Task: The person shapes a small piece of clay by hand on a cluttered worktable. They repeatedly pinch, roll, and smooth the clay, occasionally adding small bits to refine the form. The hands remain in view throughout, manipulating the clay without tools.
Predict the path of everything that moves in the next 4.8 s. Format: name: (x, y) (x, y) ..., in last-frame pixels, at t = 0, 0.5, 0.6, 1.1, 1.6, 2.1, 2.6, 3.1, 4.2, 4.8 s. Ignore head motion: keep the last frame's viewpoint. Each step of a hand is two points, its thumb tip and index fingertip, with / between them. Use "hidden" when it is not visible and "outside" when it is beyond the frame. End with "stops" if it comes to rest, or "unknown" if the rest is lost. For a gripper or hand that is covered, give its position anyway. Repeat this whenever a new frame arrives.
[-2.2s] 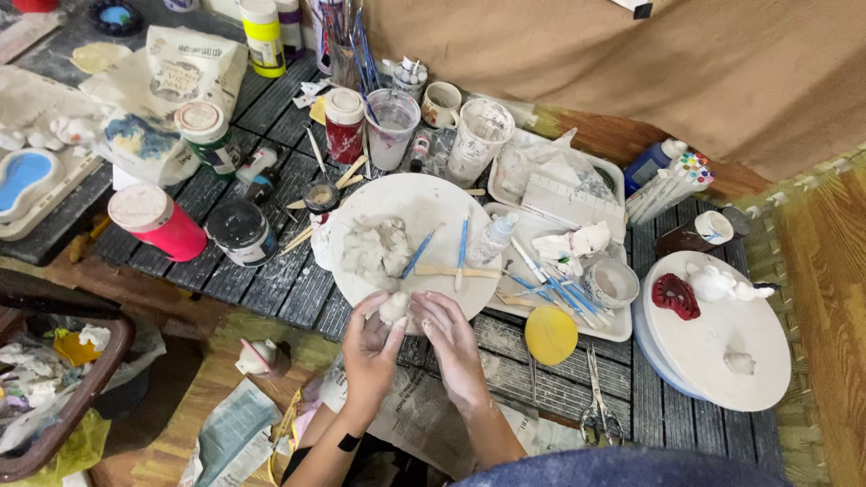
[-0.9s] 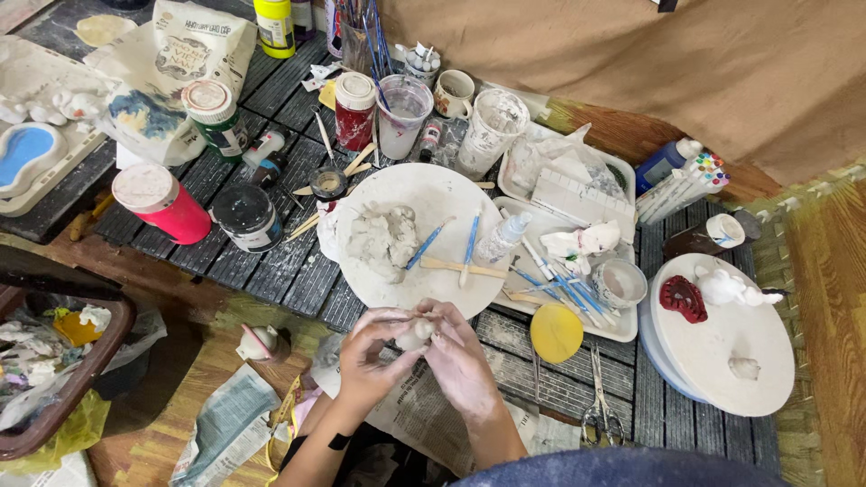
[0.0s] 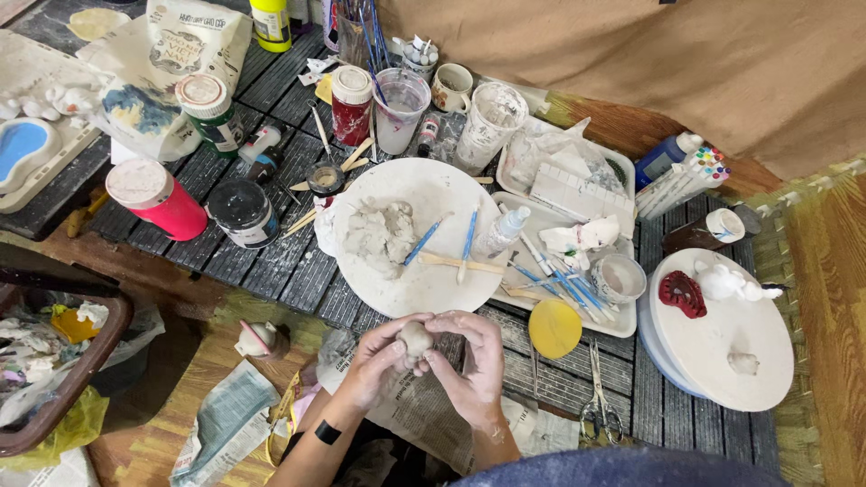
small clay figure: (414, 341) (419, 332) (417, 330) (406, 310) (418, 320) (426, 322) (428, 334) (388, 311) (391, 301) (396, 307)
left hand: (401, 342)/(428, 318) (411, 339)/(425, 311) (415, 337)/(422, 306) (412, 324)/(397, 296) (422, 335)/(414, 313) (428, 343)/(429, 336) (427, 358)/(434, 351) (390, 325)/(386, 288) (400, 321)/(387, 282) (406, 329)/(393, 291)
right hand: (427, 354)/(458, 319) (433, 346)/(468, 319) (435, 342)/(465, 319) (439, 339)/(465, 314) (444, 326)/(481, 287) (444, 325)/(478, 292) (466, 314)/(465, 291) (400, 233)/(397, 203) (438, 307)/(440, 282) (448, 304)/(454, 277)

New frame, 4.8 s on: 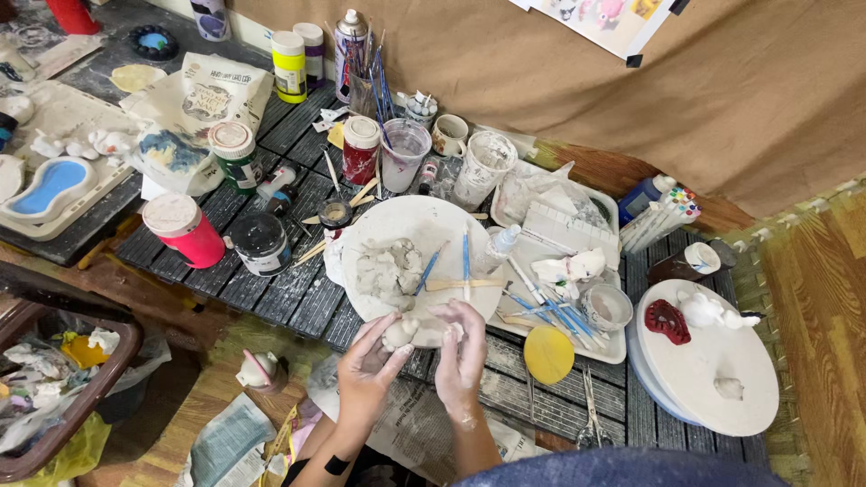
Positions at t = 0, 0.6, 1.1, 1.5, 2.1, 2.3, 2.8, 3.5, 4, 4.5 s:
left hand: (408, 352)/(397, 316) (411, 354)/(400, 317) (412, 353)/(401, 317) (415, 356)/(404, 317) (417, 357)/(407, 317) (417, 358)/(407, 318) (414, 348)/(413, 316) (392, 333)/(422, 329) (395, 330)/(415, 351) (390, 330)/(417, 338)
right hand: (449, 328)/(454, 302) (440, 355)/(457, 327) (434, 356)/(462, 326) (427, 354)/(432, 324) (434, 362)/(441, 330) (424, 366)/(440, 337) (459, 361)/(471, 320) (450, 359)/(460, 322) (457, 342)/(461, 339) (390, 265)/(401, 238)

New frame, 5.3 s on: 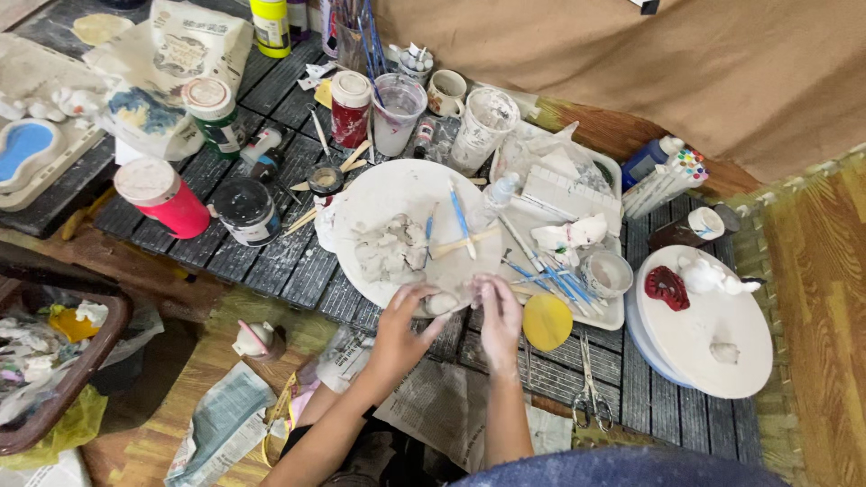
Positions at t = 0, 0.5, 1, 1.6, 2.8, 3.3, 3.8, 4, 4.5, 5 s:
left hand: (444, 318)/(435, 291) (452, 320)/(440, 285) (445, 309)/(437, 277) (446, 312)/(438, 283) (442, 315)/(437, 285) (442, 312)/(443, 291) (448, 318)/(449, 289) (446, 327)/(430, 298) (385, 316)/(381, 289) (391, 320)/(385, 293)
right hand: (484, 286)/(475, 276) (471, 315)/(482, 292) (454, 323)/(476, 295) (448, 328)/(488, 291) (450, 328)/(480, 283) (457, 328)/(489, 283) (461, 330)/(489, 290) (474, 318)/(489, 288) (406, 242)/(409, 220) (399, 257)/(395, 232)

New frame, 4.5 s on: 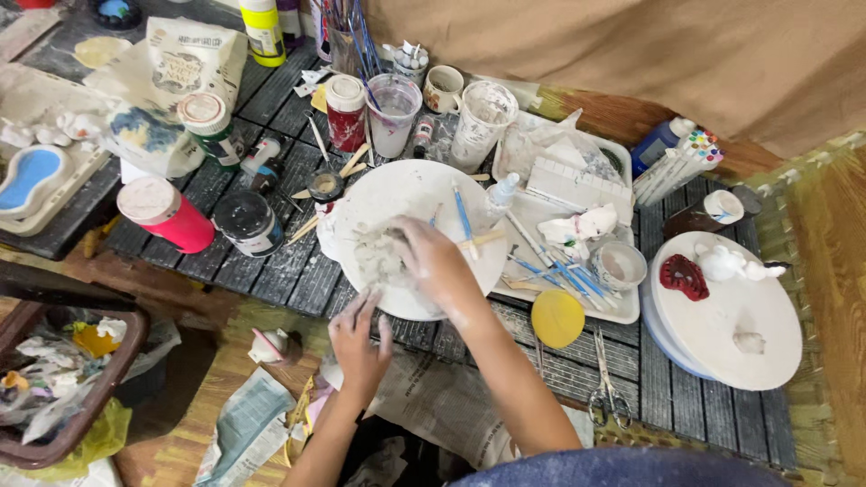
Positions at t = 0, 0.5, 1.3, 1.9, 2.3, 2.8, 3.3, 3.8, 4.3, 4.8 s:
small clay figure: (439, 297) (439, 297) (439, 297) (439, 297) (461, 290) (459, 285) (471, 283) (472, 281) (500, 275) (500, 275)
large lump of grey clay: (382, 254) (388, 248) (405, 259) (402, 258) (401, 249) (401, 249) (401, 249) (401, 249) (403, 249) (412, 254)
left hand: (383, 320)/(377, 294) (390, 323)/(381, 297) (443, 274)/(437, 240) (439, 254)/(429, 238) (415, 302)/(415, 287) (445, 324)/(442, 295) (456, 306)/(456, 289) (454, 314)/(451, 290) (392, 275)/(384, 261) (398, 257)/(390, 243)
right hand: (397, 245)/(399, 223) (394, 261)/(388, 236) (536, 307)/(530, 288) (460, 316)/(483, 281) (451, 307)/(457, 288) (459, 303)/(459, 285) (463, 306)/(463, 289) (458, 306)/(462, 291) (468, 296)/(475, 274) (425, 245)/(431, 227)

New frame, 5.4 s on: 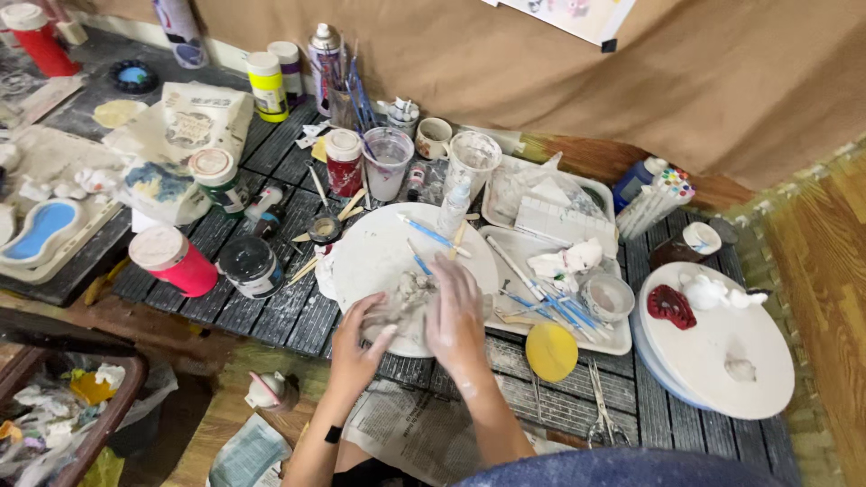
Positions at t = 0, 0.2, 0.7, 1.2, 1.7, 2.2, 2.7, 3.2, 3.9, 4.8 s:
large lump of grey clay: (403, 300) (415, 307) (411, 301) (397, 309) (395, 313) (422, 319) (422, 319) (422, 319) (407, 302) (414, 307)
left hand: (392, 328)/(380, 297) (355, 321)/(357, 304) (368, 327)/(364, 310) (376, 338)/(366, 313) (375, 317)/(366, 293) (413, 288)/(414, 277) (419, 298)/(412, 279) (385, 311)/(380, 292) (395, 324)/(388, 299) (388, 361)/(366, 323)
right hand: (430, 298)/(429, 265) (380, 315)/(390, 284) (383, 298)/(395, 298) (376, 304)/(388, 287) (406, 286)/(404, 284) (428, 305)/(436, 292) (435, 298)/(441, 290) (449, 296)/(453, 291) (431, 307)/(437, 279) (396, 327)/(407, 278)

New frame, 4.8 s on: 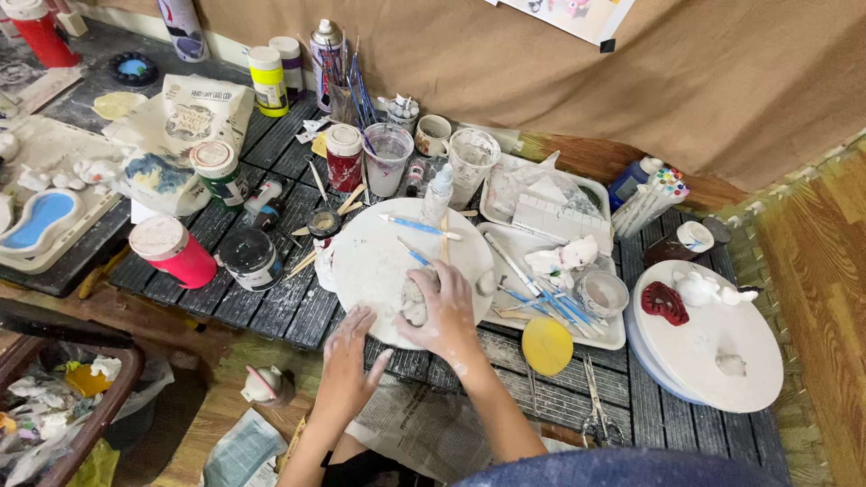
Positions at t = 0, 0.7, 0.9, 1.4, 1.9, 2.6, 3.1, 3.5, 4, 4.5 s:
small clay figure: (487, 281) (487, 281) (487, 281) (487, 281) (480, 318) (435, 322) (433, 319) (432, 314) (420, 318) (424, 323)
large lump of grey clay: (421, 299) (426, 295) (423, 297) (429, 298) (409, 294) (382, 285) stops
left hand: (390, 354)/(370, 315) (388, 358)/(381, 321) (387, 357)/(372, 314) (448, 331)/(441, 285) (430, 323)/(427, 290) (443, 350)/(432, 320) (440, 351)/(430, 322) (438, 353)/(430, 322) (436, 355)/(428, 325) (433, 355)/(423, 324)
right hand: (400, 320)/(412, 272) (413, 304)/(417, 290) (406, 312)/(414, 281) (522, 325)/(539, 301) (463, 346)/(477, 316) (443, 338)/(445, 325) (465, 333)/(463, 317) (449, 340)/(445, 318) (440, 344)/(435, 329) (462, 332)/(456, 310)

